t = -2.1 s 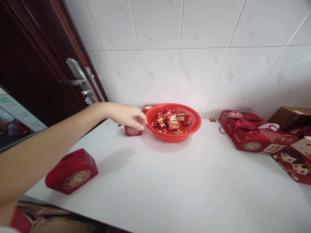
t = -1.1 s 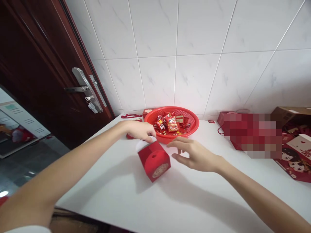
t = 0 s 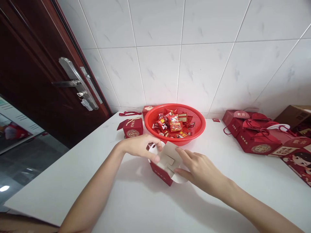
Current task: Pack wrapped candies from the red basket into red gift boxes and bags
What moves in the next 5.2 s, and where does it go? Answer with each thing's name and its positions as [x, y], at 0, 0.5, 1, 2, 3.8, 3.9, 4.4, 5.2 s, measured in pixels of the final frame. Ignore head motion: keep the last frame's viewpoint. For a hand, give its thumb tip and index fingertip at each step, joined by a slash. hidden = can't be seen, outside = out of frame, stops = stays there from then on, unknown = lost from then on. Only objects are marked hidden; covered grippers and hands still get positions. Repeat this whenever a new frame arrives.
red gift box with round gold emblem: [165, 164] [167, 173] [167, 164] [171, 163] stops
gold and red biscuit packet: [183, 118] [183, 118] [183, 118] hidden hidden hidden hidden [181, 111]
shiny red and orange snack packet: [174, 124] [174, 124] [174, 124] [176, 123] [171, 111] [171, 111] hidden hidden
left hand: [159, 161]/[159, 153] [146, 180]/[161, 156] [151, 164]/[164, 147] [163, 136]/[169, 123] unknown
right hand: [178, 167]/[175, 155] [177, 181]/[185, 166] [178, 170]/[186, 161] [181, 117]/[180, 117] [181, 117]/[179, 118] [181, 117]/[180, 118] [180, 117]/[180, 118] [184, 110]/[187, 113]

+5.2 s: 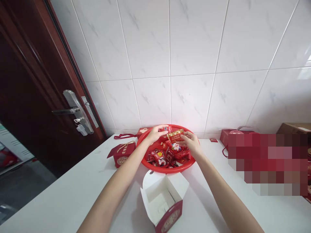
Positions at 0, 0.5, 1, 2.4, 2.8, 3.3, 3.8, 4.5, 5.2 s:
gold and red biscuit packet: [175, 135] [175, 134] [177, 136] [181, 138] [180, 138] [182, 137] [182, 137] [186, 134] [187, 134]
dark red and white snack packet: hidden hidden hidden [166, 140] [169, 139] [170, 134] [174, 137] [178, 134] [178, 134]
left hand: [169, 132]/[169, 126] [167, 132]/[170, 129] [172, 138]/[174, 131] [173, 137]/[169, 139] [173, 135]/[173, 132] [171, 138]/[172, 132] [170, 141]/[174, 139] [172, 141]/[176, 136] [162, 148]/[162, 147]
right hand: [178, 134]/[182, 137] [177, 137]/[178, 133] [177, 136]/[178, 131] [178, 135]/[178, 134] [177, 136]/[175, 134] [179, 133]/[179, 133] [177, 136]/[178, 133] [180, 134]/[182, 131] [180, 134]/[183, 131]

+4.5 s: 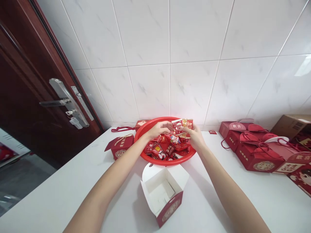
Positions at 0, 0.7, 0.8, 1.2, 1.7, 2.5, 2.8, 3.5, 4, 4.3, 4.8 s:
red gift box with round gold emblem: [164, 194] [164, 194] [164, 194] [164, 194] [164, 194] [164, 194] [164, 194] [164, 194] [164, 194] [164, 194] [169, 202]
gold and red biscuit packet: [186, 127] [186, 126] [186, 127] [186, 127] [186, 126] [185, 126] [185, 126] [185, 126] [187, 128] [190, 131] [180, 148]
dark red and white snack packet: [177, 127] [178, 126] [177, 126] [177, 127] [177, 127] [176, 128] [176, 128] [176, 127] [173, 132] [174, 142] [166, 169]
small red candy with white lettering: hidden hidden hidden hidden hidden hidden hidden [160, 143] [158, 162] [167, 214] [167, 214]
left hand: [172, 133]/[175, 129] [161, 141]/[161, 140] [161, 141]/[161, 139] [164, 146]/[168, 145] [159, 140]/[162, 140] [153, 151]/[161, 145] [148, 150]/[158, 146] [156, 148]/[155, 147] [154, 163]/[166, 156] [147, 181]/[161, 184] [146, 190]/[153, 186]
right hand: [179, 127]/[182, 123] [180, 126]/[183, 123] [180, 127]/[183, 123] [180, 126]/[183, 123] [180, 127]/[183, 124] [179, 128]/[182, 125] [178, 128]/[182, 124] [178, 128]/[181, 124] [178, 132]/[175, 127] [180, 141]/[178, 131] [172, 168]/[167, 151]

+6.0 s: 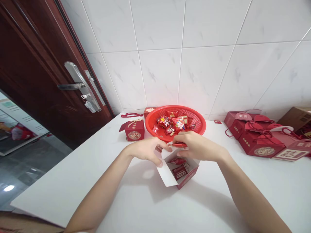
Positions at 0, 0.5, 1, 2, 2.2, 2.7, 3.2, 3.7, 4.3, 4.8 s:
red gift box with round gold emblem: [179, 169] [176, 165] [173, 161] [178, 166] [180, 165] [180, 165] [178, 167] stops
gold and red biscuit packet: [179, 145] [181, 153] [175, 162] [179, 137] [181, 129] [181, 137] [178, 152] [175, 164] [175, 164] hidden
right hand: [179, 152]/[177, 151] [185, 159]/[185, 162] [178, 169]/[183, 166] [176, 143]/[176, 140] [175, 131]/[173, 124] [185, 130]/[182, 123] unknown

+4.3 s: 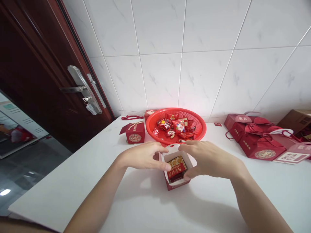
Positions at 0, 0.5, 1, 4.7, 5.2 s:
red gift box with round gold emblem: [177, 170] [177, 170] [179, 172] [299, 167] [299, 167]
left hand: [172, 168]/[172, 152] [172, 165]/[182, 154] [175, 159]/[175, 163] unknown
right hand: [185, 175]/[183, 158] [185, 177]/[183, 167] [186, 167]/[191, 161] [204, 208]/[207, 219] [203, 209]/[205, 218]

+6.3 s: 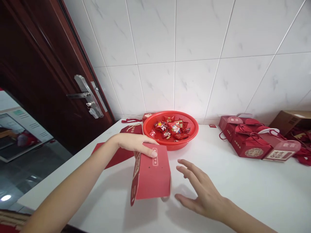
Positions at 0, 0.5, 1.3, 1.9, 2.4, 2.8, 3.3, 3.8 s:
pinkish-red gift box with square label: [152, 173] [168, 163] [168, 187] [174, 177] [171, 168] stops
right hand: [179, 193]/[177, 168] [182, 163]/[180, 153] [170, 186]/[172, 192] [184, 193]/[180, 159] [180, 182]/[176, 157] [182, 132]/[181, 133] [179, 123]/[179, 124] [180, 123]/[179, 124]

